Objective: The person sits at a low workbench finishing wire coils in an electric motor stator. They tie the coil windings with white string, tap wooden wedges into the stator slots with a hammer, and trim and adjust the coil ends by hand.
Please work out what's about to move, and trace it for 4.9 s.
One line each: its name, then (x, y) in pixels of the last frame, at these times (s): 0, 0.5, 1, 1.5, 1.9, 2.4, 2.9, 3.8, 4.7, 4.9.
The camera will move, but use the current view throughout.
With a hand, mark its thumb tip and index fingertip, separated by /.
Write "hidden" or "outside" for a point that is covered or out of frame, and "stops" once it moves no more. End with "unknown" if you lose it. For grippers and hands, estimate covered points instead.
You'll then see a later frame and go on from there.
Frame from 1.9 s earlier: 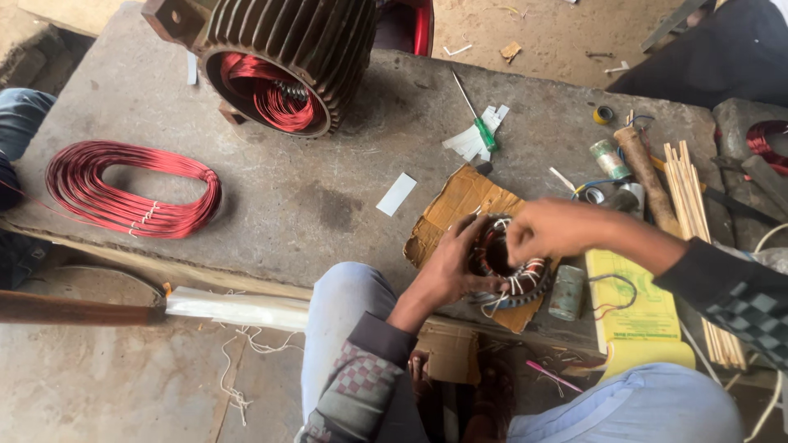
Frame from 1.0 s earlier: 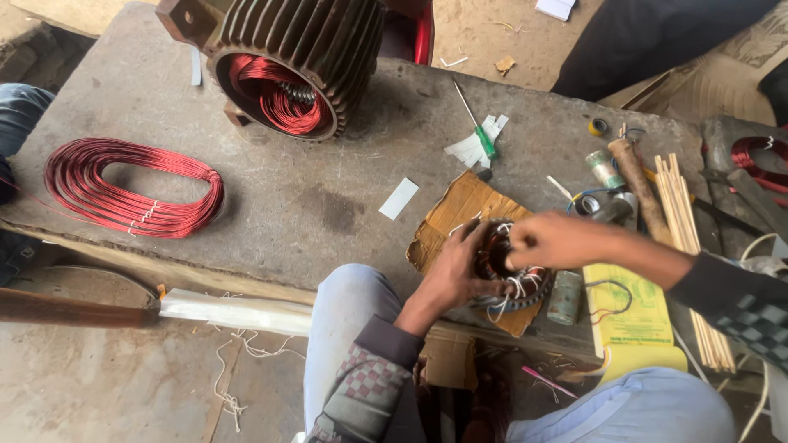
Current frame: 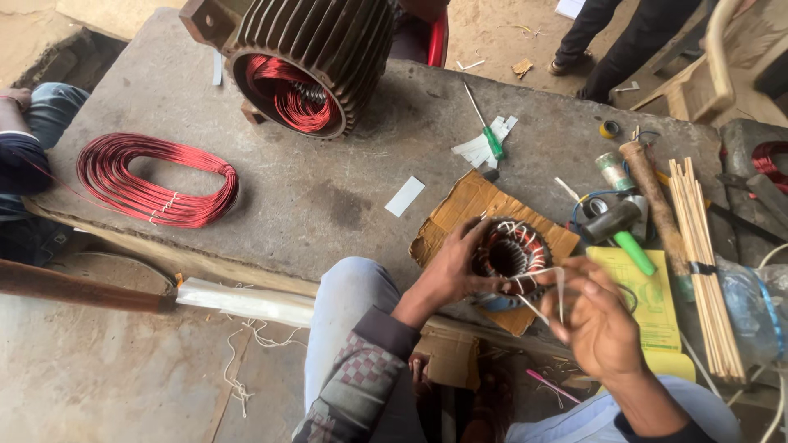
small stator with copper windings: (508, 261) (509, 259) (507, 260) (508, 258) (505, 269) (492, 262) (499, 268) (501, 261) stops
white binding string: (542, 289) (519, 297) (519, 281) (524, 263) (526, 277) (526, 286) (516, 282) (520, 288) (492, 309) (498, 296)
left hand: (501, 290)/(488, 215) (503, 295)/(505, 277) (504, 307)/(498, 271) (511, 265)/(480, 206) (513, 271)/(489, 219) (503, 257)/(485, 222) (500, 265)/(497, 237) (488, 268)/(502, 216) (500, 297)/(495, 211) (501, 295)/(496, 210)
right hand: (589, 283)/(566, 261) (515, 299)/(498, 315) (534, 222)/(542, 246) (506, 232)/(530, 256) (510, 220)/(524, 246) (509, 221)/(526, 250) (491, 235)/(512, 257) (514, 294)/(514, 310) (487, 369)/(488, 350) (515, 297)/(517, 283)

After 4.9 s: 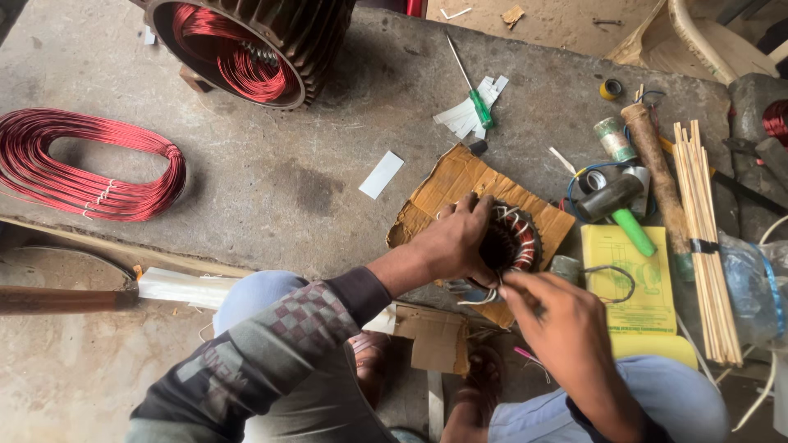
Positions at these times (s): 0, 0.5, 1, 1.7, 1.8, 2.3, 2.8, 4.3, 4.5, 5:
white binding string: (485, 295) (486, 296) (487, 295) (492, 289) (493, 289) (537, 273) (512, 288) (511, 268) stops
left hand: (489, 289)/(483, 192) (488, 290)/(484, 193) (487, 289)/(488, 194) (494, 289)/(482, 181) (497, 291)/(473, 173) (487, 289)/(458, 180) (488, 288)/(471, 191) (492, 261)/(487, 186) (492, 260)/(474, 179) (484, 248)/(481, 208)
right hand: (504, 297)/(507, 281) (507, 303)/(521, 299) (506, 286)/(512, 282) (504, 291)/(517, 271) (506, 293)/(520, 274) (581, 300)/(582, 267) (517, 318)/(496, 331) (489, 213)/(506, 238) (472, 236)/(508, 250) (487, 228)/(519, 249)

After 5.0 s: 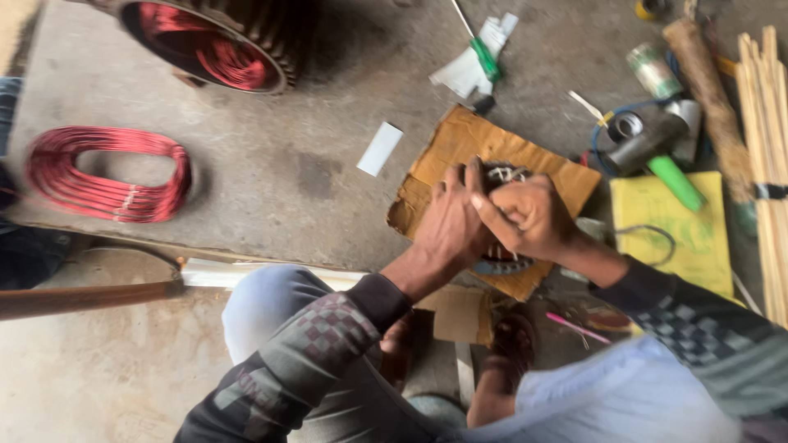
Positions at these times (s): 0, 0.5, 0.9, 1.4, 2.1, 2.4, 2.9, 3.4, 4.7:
white binding string: (512, 248) (513, 250) (505, 268) (493, 295) (514, 252) (511, 260) (520, 257) (547, 281) (529, 236)
left hand: (490, 218)/(484, 175) (488, 227)/(477, 150) (501, 258)/(478, 151) (504, 261)/(475, 155) (501, 257)/(476, 154) (505, 249)/(480, 154) (508, 253)/(482, 155) (513, 246)/(472, 156) (524, 221)/(495, 141)
right hand: (481, 201)/(519, 221) (478, 275)/(508, 294) (453, 323)/(473, 330) (491, 409)/(494, 355) (511, 273)/(529, 270) (509, 274)/(538, 252) (523, 275)/(534, 244) (596, 301)/(577, 254) (529, 172)/(552, 208)

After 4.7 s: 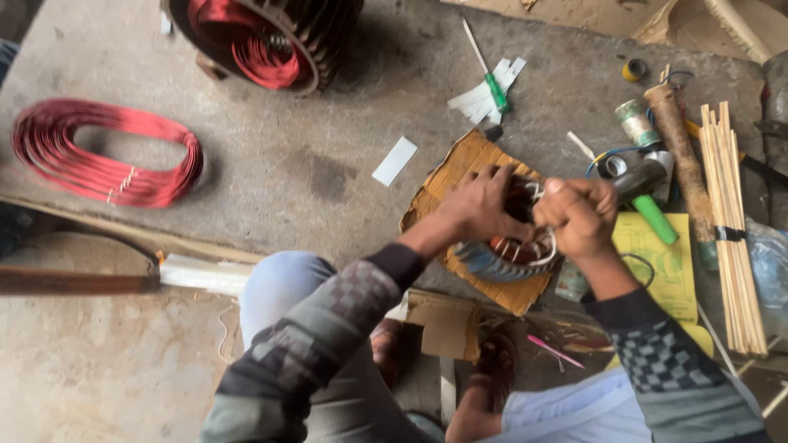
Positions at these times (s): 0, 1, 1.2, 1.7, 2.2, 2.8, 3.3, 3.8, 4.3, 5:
white binding string: (545, 249) (542, 261) (527, 244) (535, 238) (522, 225) (521, 211) (525, 222) (519, 222) (523, 219) (526, 219)
hammer with green handle: (642, 199) (641, 196) (639, 198) (685, 187) (595, 242) (552, 245) (630, 219) (577, 230) (576, 261) (586, 257)
left hand: (532, 238)/(506, 165) (561, 218)/(547, 215) (524, 230)/(491, 208) (528, 228)/(534, 214) (520, 205)/(515, 186) (524, 196)/(519, 181) (521, 195)/(528, 180) (523, 193)/(527, 181) stops
right hand: (551, 191)/(567, 225) (638, 183)/(655, 173) (637, 206)/(666, 175) (659, 209)/(658, 203) (590, 261)/(589, 286) (554, 248)/(564, 273) (578, 237)/(565, 247) (549, 252)/(555, 242) (557, 268)/(576, 270) (565, 270)/(580, 263)

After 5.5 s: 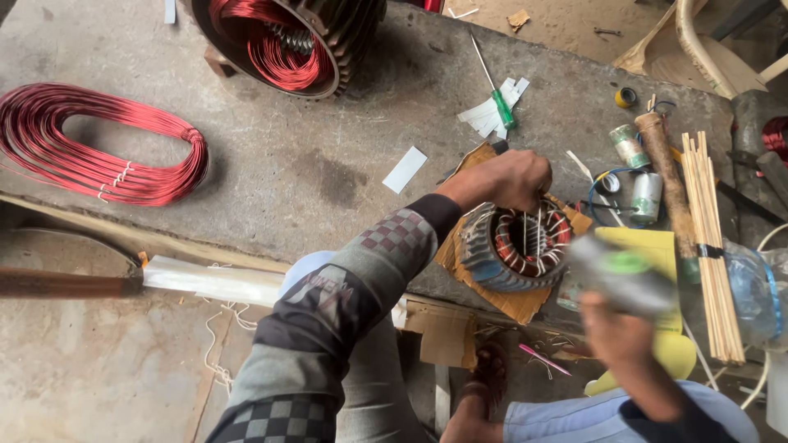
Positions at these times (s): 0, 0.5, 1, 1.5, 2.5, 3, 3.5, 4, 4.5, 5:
white binding string: (532, 231) (536, 257) (541, 290) (541, 287) (532, 292) (538, 293) (542, 301) (538, 271) (539, 312) (524, 303)
hammer with green handle: (622, 285) (625, 266) (555, 240) (630, 187) (555, 252) (603, 206) (561, 241) (632, 241) (637, 252) (637, 252)
left hand: (536, 207)/(533, 195) (567, 234)/(554, 231) (547, 363)/(538, 331) (540, 365)/(536, 331) (536, 372)/(525, 343) (537, 379)/(531, 348) (531, 376)/(531, 341) (527, 340)/(546, 287) (547, 420)/(544, 411) (558, 391)/(582, 398)
right hand: (574, 288)/(574, 271) (591, 273)/(605, 298) (560, 253)/(570, 253) (617, 199)/(607, 222) (560, 255)/(560, 279) (590, 223)/(587, 248) (582, 263)/(583, 265) (622, 247)/(647, 236) (537, 282)/(528, 292) (540, 288)/(521, 295)

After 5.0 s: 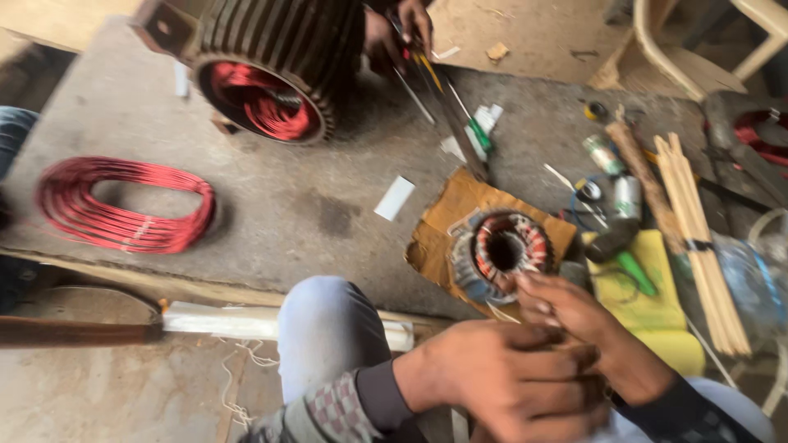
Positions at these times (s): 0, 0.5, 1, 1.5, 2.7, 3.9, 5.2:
white binding string: (507, 308) (522, 303) (523, 298) (534, 260) (533, 275) (513, 298) (557, 278)
left hand: (536, 382)/(558, 386) (502, 241)/(476, 207) (495, 226)/(477, 202) (509, 257)/(478, 201) (507, 253)/(488, 220) (519, 287)/(476, 212) (517, 280)/(463, 218)
right hand: (527, 294)/(511, 303) (535, 289)/(521, 287) (539, 219)/(549, 251) (511, 202)/(539, 227) (503, 222)/(519, 251) (522, 273)/(526, 275) (604, 277)/(597, 253)

